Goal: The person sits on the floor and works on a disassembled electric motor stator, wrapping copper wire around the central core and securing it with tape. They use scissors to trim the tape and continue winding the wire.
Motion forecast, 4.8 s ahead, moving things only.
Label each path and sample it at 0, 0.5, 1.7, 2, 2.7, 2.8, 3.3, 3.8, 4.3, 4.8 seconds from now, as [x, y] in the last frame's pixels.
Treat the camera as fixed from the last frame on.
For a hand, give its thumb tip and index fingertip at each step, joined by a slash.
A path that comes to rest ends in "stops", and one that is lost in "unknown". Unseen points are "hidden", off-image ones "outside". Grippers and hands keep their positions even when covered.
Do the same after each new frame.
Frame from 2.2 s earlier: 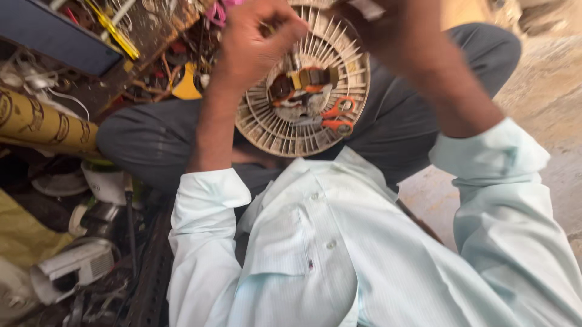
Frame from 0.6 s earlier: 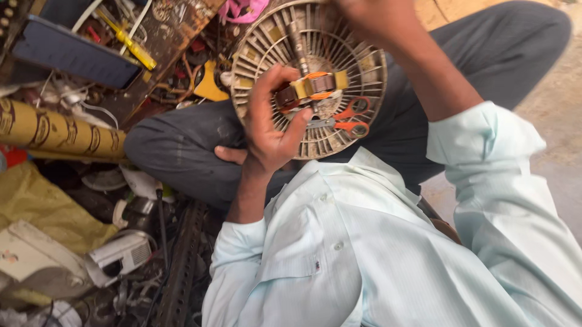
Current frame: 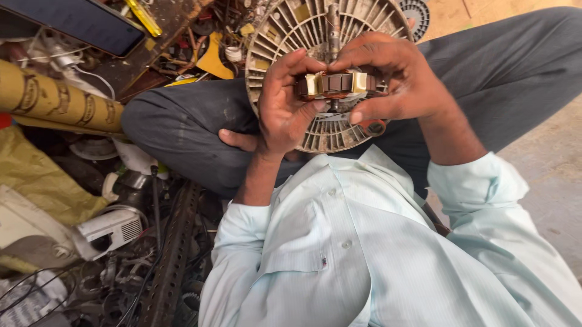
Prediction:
thin copper wire strand: hidden hidden [352, 43] [364, 39] hidden hidden hidden hidden hidden hidden
left hand: [325, 103]/[300, 54] [326, 101]/[328, 92] [335, 110]/[335, 103] [331, 100]/[311, 47] [306, 106]/[275, 55] [305, 105]/[277, 58] [307, 101]/[314, 89] [320, 96]/[322, 92] [308, 95]/[275, 46] [317, 95]/[310, 64]
right hand: [352, 117]/[338, 68] [338, 107]/[337, 63] [357, 23]/[362, 22] outside [325, 101]/[328, 61] [322, 98]/[325, 63] [318, 105]/[313, 66] [317, 106]/[312, 66] [323, 103]/[328, 67] [330, 100]/[330, 65]

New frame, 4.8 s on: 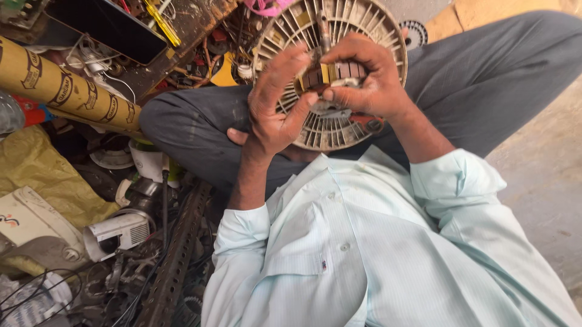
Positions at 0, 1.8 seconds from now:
left hand: [314, 92]/[305, 59] [345, 34]/[337, 19]
right hand: [326, 96]/[326, 63] [346, 62]/[338, 50]

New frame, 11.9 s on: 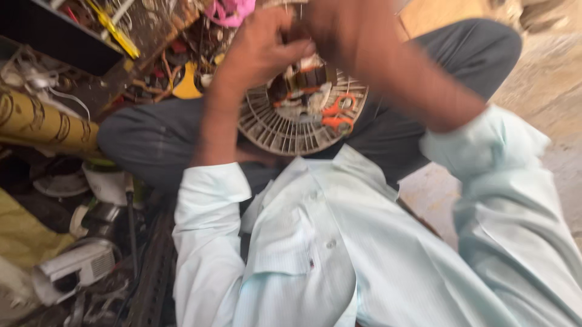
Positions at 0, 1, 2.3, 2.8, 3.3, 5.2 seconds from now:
motor stator with copper coils: [303, 79] [315, 77] [312, 71] [302, 81] stops
thin copper wire strand: hidden hidden [350, 70] hidden hidden [291, 63]
left hand: [310, 47]/[300, 40] [321, 96]/[320, 98] [314, 95]/[315, 90] [295, 52]/[294, 44] [307, 48]/[302, 39] [301, 65]/[304, 55]
right hand: [319, 32]/[323, 33] [351, 55]/[351, 48] [360, 88]/[354, 81] [328, 106]/[318, 99] [312, 48]/[318, 37] [343, 126]/[336, 123]

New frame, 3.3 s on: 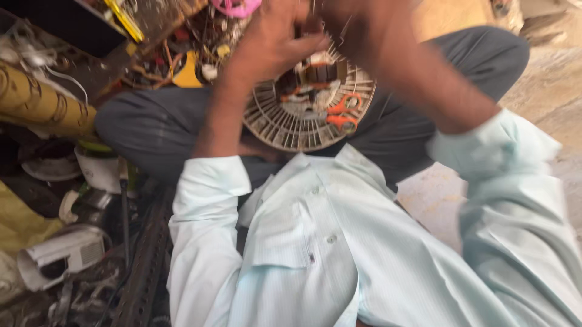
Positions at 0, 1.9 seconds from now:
left hand: [317, 46]/[312, 36] [311, 63]/[315, 53]
right hand: [321, 46]/[327, 35] [348, 126]/[343, 122]

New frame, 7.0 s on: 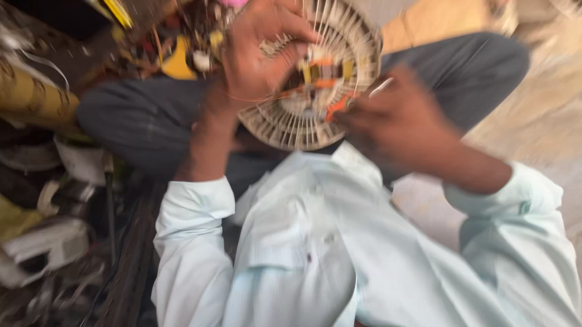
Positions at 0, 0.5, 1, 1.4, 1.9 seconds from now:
motor stator with copper coils: [320, 74] [320, 74] [320, 74] [322, 66] [333, 57]
thin copper wire strand: [259, 98] hidden hidden hidden [340, 33]
left hand: [298, 58]/[306, 48] [310, 36]/[314, 26] [330, 38]/[326, 27] [327, 98]/[329, 92] [318, 87]/[297, 38]
right hand: [345, 102]/[350, 98] [339, 80]/[343, 72] [334, 52]/[330, 27] [361, 86]/[360, 73] outside/[349, 15]

